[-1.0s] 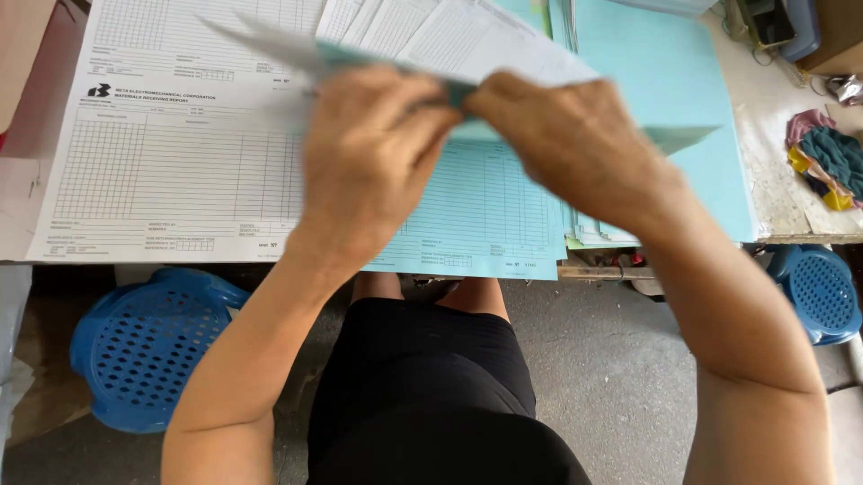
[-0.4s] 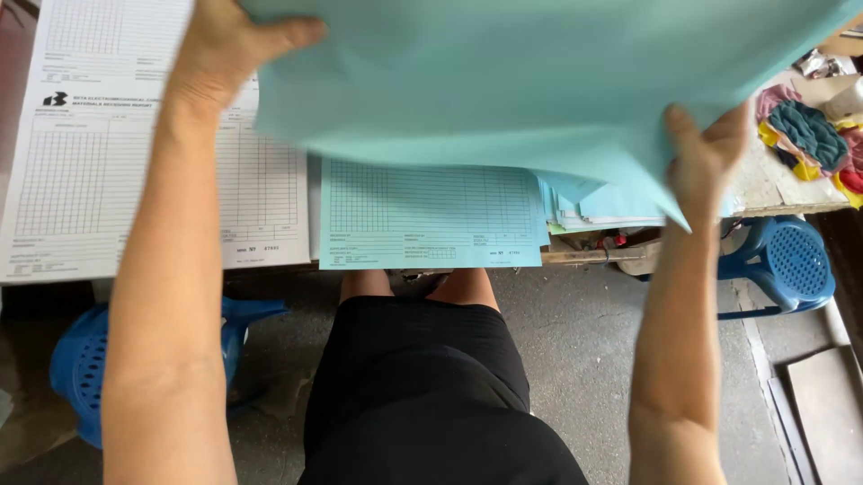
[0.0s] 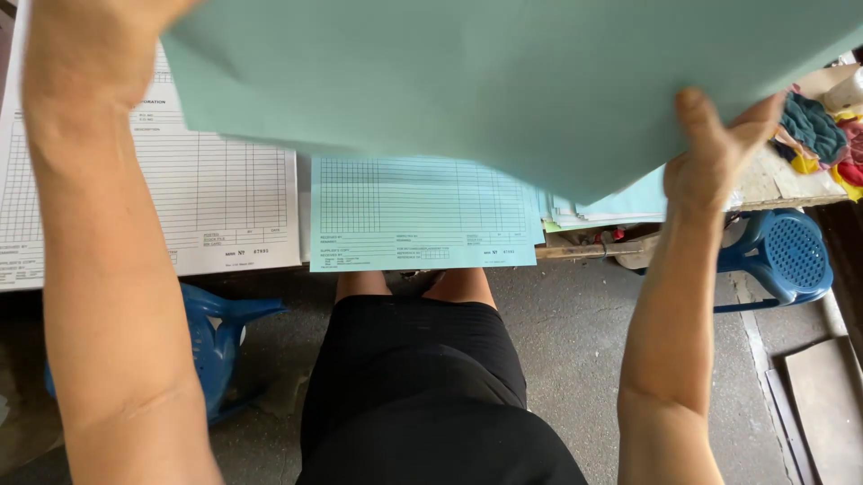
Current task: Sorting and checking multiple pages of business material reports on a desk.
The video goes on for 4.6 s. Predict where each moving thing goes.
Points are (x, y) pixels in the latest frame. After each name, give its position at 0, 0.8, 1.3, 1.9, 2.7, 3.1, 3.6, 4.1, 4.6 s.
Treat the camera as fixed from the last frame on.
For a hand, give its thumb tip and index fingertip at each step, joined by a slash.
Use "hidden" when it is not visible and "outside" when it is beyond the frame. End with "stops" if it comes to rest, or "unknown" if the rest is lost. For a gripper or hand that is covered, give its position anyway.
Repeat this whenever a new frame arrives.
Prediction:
bunch of blue and white forms: (472, 74) (409, 93) (438, 77) (614, 108) (574, 99) stops
white report sheet: (202, 168) (202, 168) (202, 168) (202, 168) (202, 168) (202, 168) (247, 65) (467, 116) (500, 130)
white report sheet: hidden hidden hidden hidden hidden hidden (152, 163) (188, 129) (185, 116)
right hand: (688, 91)/(742, 47) (719, 11)/outside (638, 101)/(657, 86) (667, 182)/(695, 157) (577, 144)/(605, 114) (220, 279)/(202, 241) (362, 89)/(355, 53) (483, 269)/(492, 240) (507, 262)/(511, 256)

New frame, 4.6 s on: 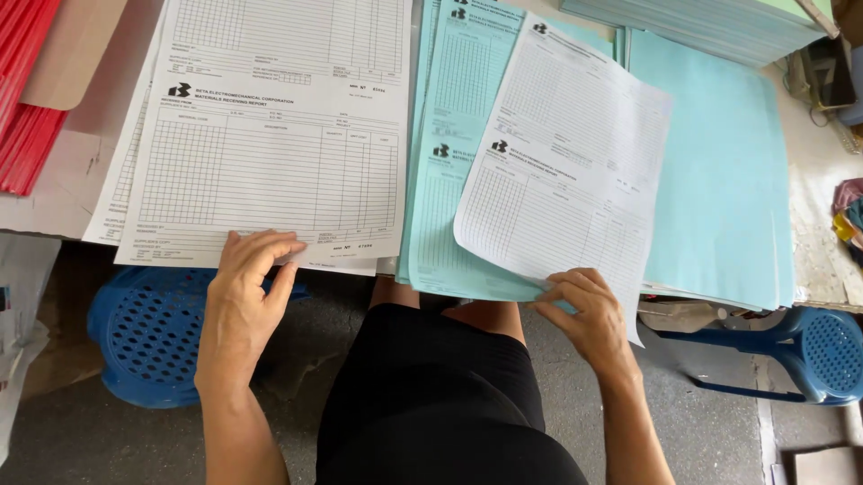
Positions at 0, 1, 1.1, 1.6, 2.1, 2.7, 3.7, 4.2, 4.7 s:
white report sheet: (566, 168) (478, 88) (596, 72) (508, 128) (493, 60) (404, 133) hidden hidden hidden
white report sheet: (276, 101) hidden hidden (600, 175) (606, 119) (517, 131) (597, 107) (605, 114) hidden
blue report sheet: (452, 148) (514, 170) (616, 140) (533, 107) hidden hidden hidden hidden hidden
blue report sheet: hidden (492, 219) (492, 219) (492, 219) (538, 193) (492, 232) hidden hidden hidden
white report sheet: hidden (261, 113) (261, 113) (261, 113) (300, 126) (364, 181) hidden hidden hidden
blue report sheet: hidden hidden hidden hidden (450, 225) (450, 225) (570, 173) (575, 181) (677, 158)
white report sheet: hidden hidden hidden hidden (157, 158) (157, 158) (262, 136) (258, 154) (275, 149)
left hand: (296, 258)/(299, 246) (301, 276)/(298, 236) (287, 266)/(293, 237) (272, 261)/(267, 247) (361, 237)/(392, 227) (470, 265)/(463, 262) (241, 236)/(245, 226) (220, 221)/(214, 211) (333, 200)/(366, 188)
right hand: (543, 297)/(548, 292) (576, 134)/(591, 97) (657, 181)/(670, 185) (547, 300)/(543, 283) (591, 265)/(596, 248) (527, 252)/(504, 230) (597, 249)/(609, 228) (594, 246)/(609, 225) (750, 153)/(723, 135)

